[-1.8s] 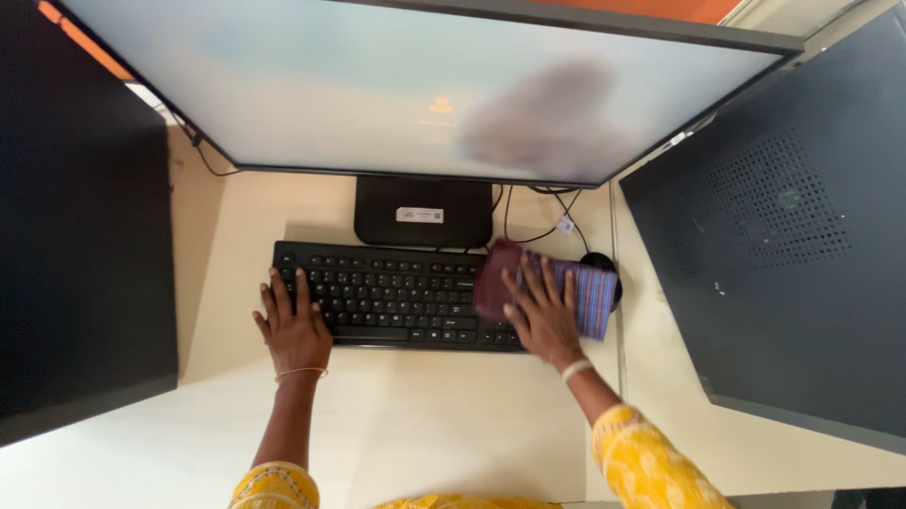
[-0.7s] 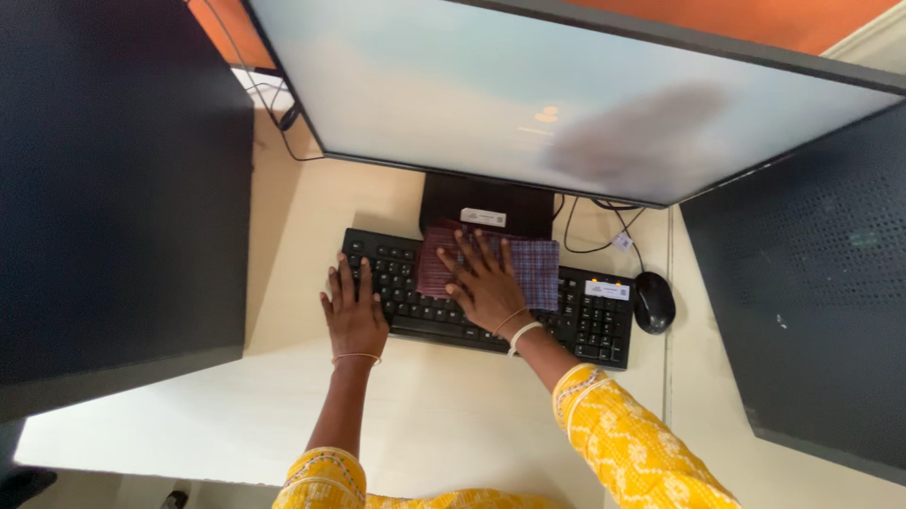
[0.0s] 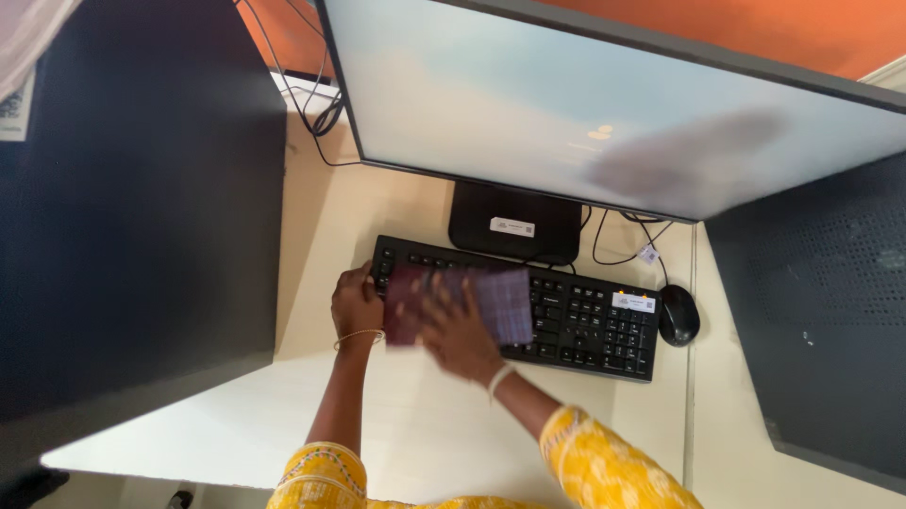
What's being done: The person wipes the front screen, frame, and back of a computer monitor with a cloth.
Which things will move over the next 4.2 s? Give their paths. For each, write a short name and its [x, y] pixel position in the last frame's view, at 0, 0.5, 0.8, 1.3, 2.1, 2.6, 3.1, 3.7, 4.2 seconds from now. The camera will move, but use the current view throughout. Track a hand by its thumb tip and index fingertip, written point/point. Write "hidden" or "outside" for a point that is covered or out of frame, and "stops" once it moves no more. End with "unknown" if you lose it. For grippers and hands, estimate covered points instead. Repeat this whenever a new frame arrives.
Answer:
purple and maroon plaid cloth: [460, 304] [439, 283] [430, 290] [427, 315] [526, 304] [555, 298] [507, 309] [574, 77] [844, 149]
left hand: [367, 280]/[369, 261] [344, 252]/[370, 266] [335, 249]/[380, 262] [342, 245]/[381, 263] [344, 251]/[374, 265] [350, 256]/[371, 271] [382, 240]/[349, 207] [437, 91]/outside [428, 121]/outside
right hand: [416, 341]/[396, 304] [388, 309]/[380, 271] [383, 318]/[367, 287] [384, 348]/[369, 329] [484, 296]/[494, 267] [516, 292]/[519, 288] [496, 300]/[482, 268] [479, 51]/outside [779, 129]/[817, 78]

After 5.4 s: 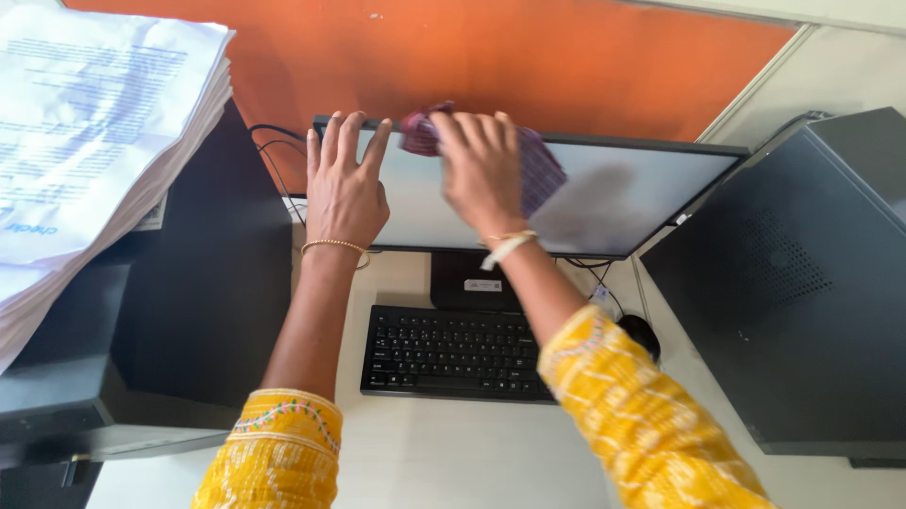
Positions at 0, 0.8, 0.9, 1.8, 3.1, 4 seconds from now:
purple and maroon plaid cloth: [495, 156] [420, 160] [417, 157] [505, 148] [677, 146] [627, 218]
left hand: [367, 182]/[384, 124] [308, 105]/[310, 101] [307, 100]/[307, 99] [316, 105]/[311, 113] [484, 150]/[477, 106] [602, 169]/[610, 122]
right hand: [445, 144]/[436, 114] [342, 143]/[333, 109] [344, 141]/[331, 106] [446, 142]/[440, 111] [636, 139]/[648, 114] [579, 240]/[576, 219]

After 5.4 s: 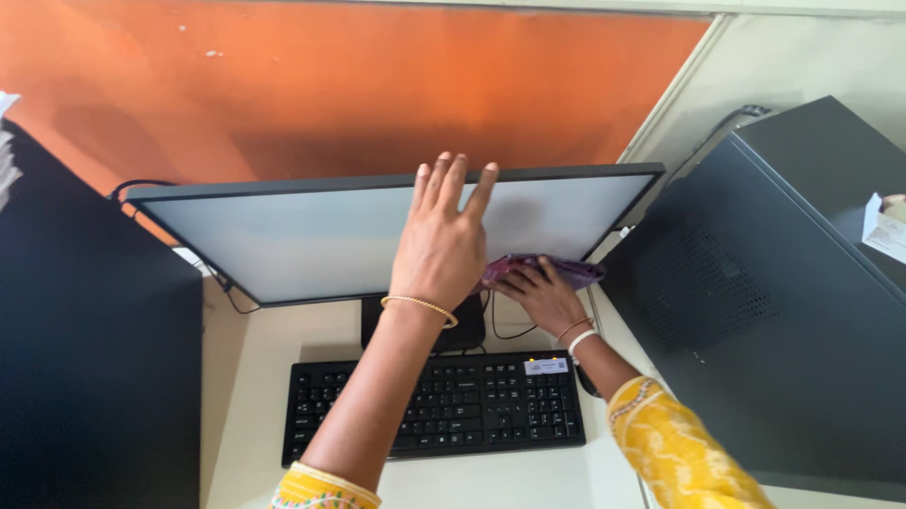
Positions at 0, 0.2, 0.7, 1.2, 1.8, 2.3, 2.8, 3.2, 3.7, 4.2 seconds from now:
purple and maroon plaid cloth: [544, 270] [528, 213] [481, 265] [428, 270] [383, 285] [369, 276] [381, 274] [392, 285] [370, 282] [314, 192]
left hand: [470, 221]/[486, 161] [417, 219]/[425, 162] [267, 217]/[269, 168] [256, 219]/[268, 175] [239, 206]/[253, 182] [228, 203]/[244, 183] [234, 203]/[243, 177] [232, 208]/[241, 179] [239, 203]/[247, 178] [247, 215]/[248, 178]
right hand: [517, 292]/[488, 275] [505, 247]/[485, 219] [473, 282]/[434, 267] [422, 295]/[382, 280] [374, 303]/[336, 297] [307, 296]/[299, 280] [321, 295]/[300, 277] [409, 306]/[385, 292] [300, 291]/[303, 262] [309, 213]/[303, 177]

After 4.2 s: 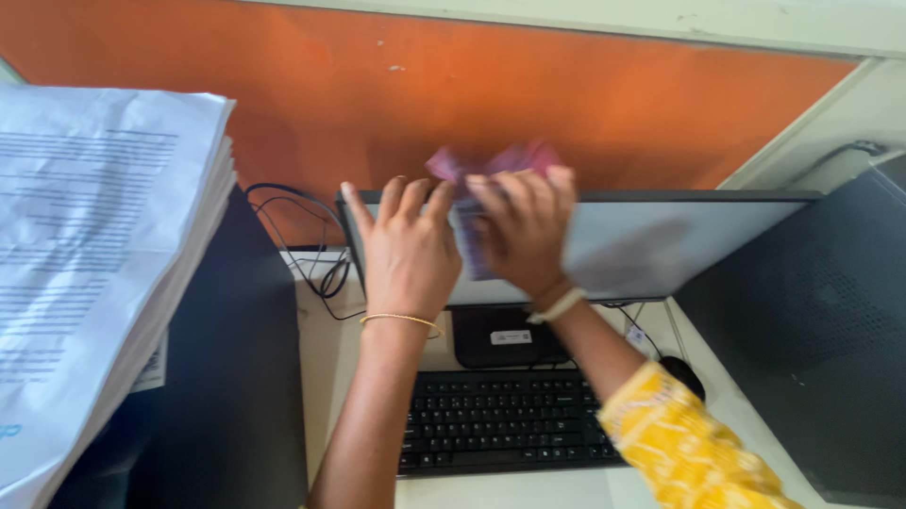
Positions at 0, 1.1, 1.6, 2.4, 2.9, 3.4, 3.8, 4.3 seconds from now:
purple and maroon plaid cloth: [488, 198] [716, 235] [638, 228] [757, 230] [716, 236] [755, 211] [651, 278] [635, 290]
left hand: [440, 219]/[444, 182] [513, 237]/[506, 173] [592, 228]/[591, 167] [658, 233]/[667, 171] [658, 236]/[664, 177] [660, 241]/[678, 174] [658, 238]/[689, 176] [654, 239]/[691, 178]
right hand: [479, 218]/[481, 183] [728, 208]/[735, 191] [639, 207]/[643, 181] [784, 202]/[783, 188] [726, 200]/[734, 187] [795, 211]/[804, 184] [714, 252]/[707, 237] [685, 269]/[671, 255]

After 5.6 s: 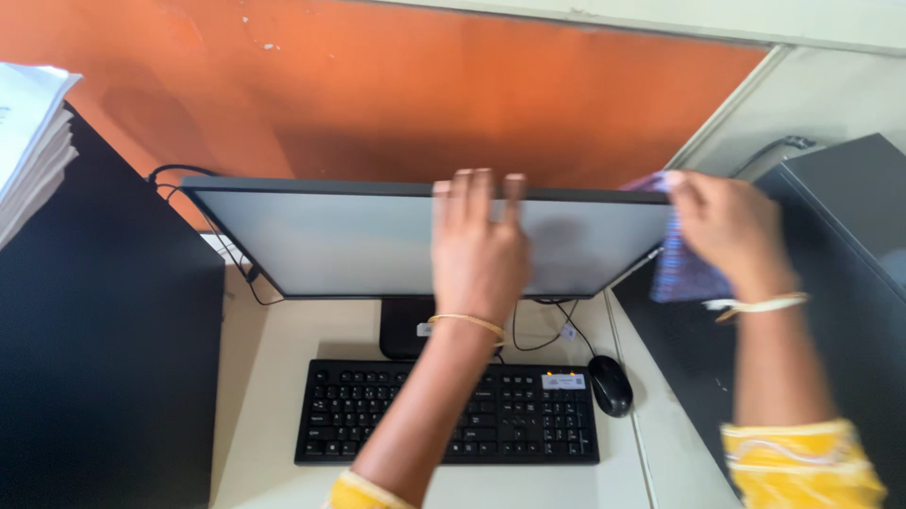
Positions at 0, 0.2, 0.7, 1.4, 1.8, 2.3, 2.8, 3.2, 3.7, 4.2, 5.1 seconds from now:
purple and maroon plaid cloth: [684, 247] [667, 236] [689, 225] [534, 206] [597, 204] [626, 179] [659, 178] [520, 173] [564, 182] [609, 190] [578, 207]
left hand: [509, 223]/[513, 172] [465, 205]/[460, 170] [445, 208]/[448, 173] [467, 212]/[417, 221] [468, 233]/[413, 216] [465, 223]/[411, 194] [465, 221]/[411, 193] [463, 222]/[412, 187] [485, 225]/[444, 188] [480, 226]/[438, 201] [518, 223]/[469, 190]
right hand: [671, 176]/[677, 186] [626, 177]/[633, 188] [609, 188]/[621, 203] [459, 179]/[460, 201] [507, 205]/[497, 216] [536, 187]/[527, 184] [566, 185]/[557, 177] [469, 192]/[469, 193] [448, 187]/[467, 193] [533, 200]/[541, 200] [508, 213]/[517, 224]

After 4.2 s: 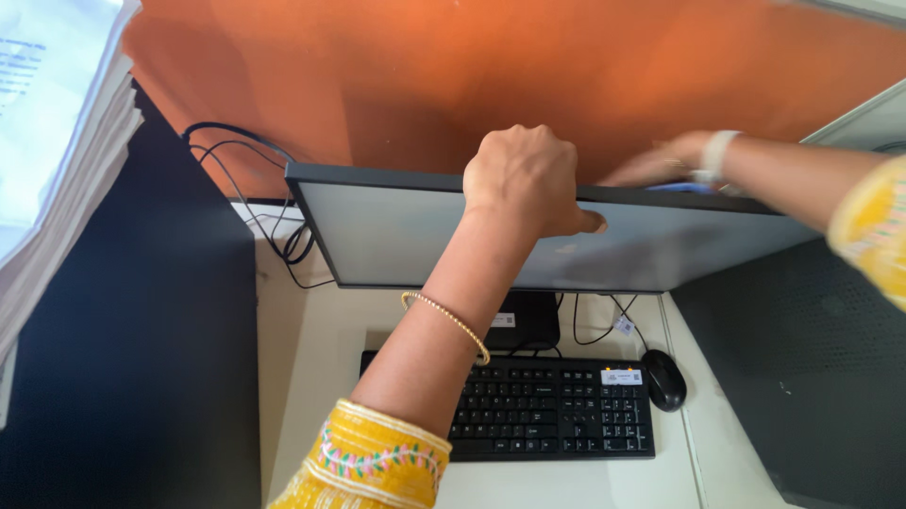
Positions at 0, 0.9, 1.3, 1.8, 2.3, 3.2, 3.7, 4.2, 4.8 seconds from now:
purple and maroon plaid cloth: [679, 187] [638, 201] [708, 202] [686, 207] [552, 179] [706, 190] [632, 184] [497, 174] [585, 221]
left hand: [601, 239]/[544, 203] [661, 244]/[573, 190] [608, 248]/[499, 203] [484, 137]/[449, 92] [484, 140]/[469, 64] [506, 173]/[462, 93] [504, 174]/[462, 106] [506, 169]/[462, 104] [494, 175]/[454, 110]
right hand: [598, 192]/[595, 189] [563, 202]/[564, 211] [632, 192]/[620, 196] [601, 178]/[587, 186] [480, 166]/[479, 180] [589, 172]/[590, 181] [550, 179]/[540, 179] [487, 166]/[491, 177] [511, 160]/[501, 169]

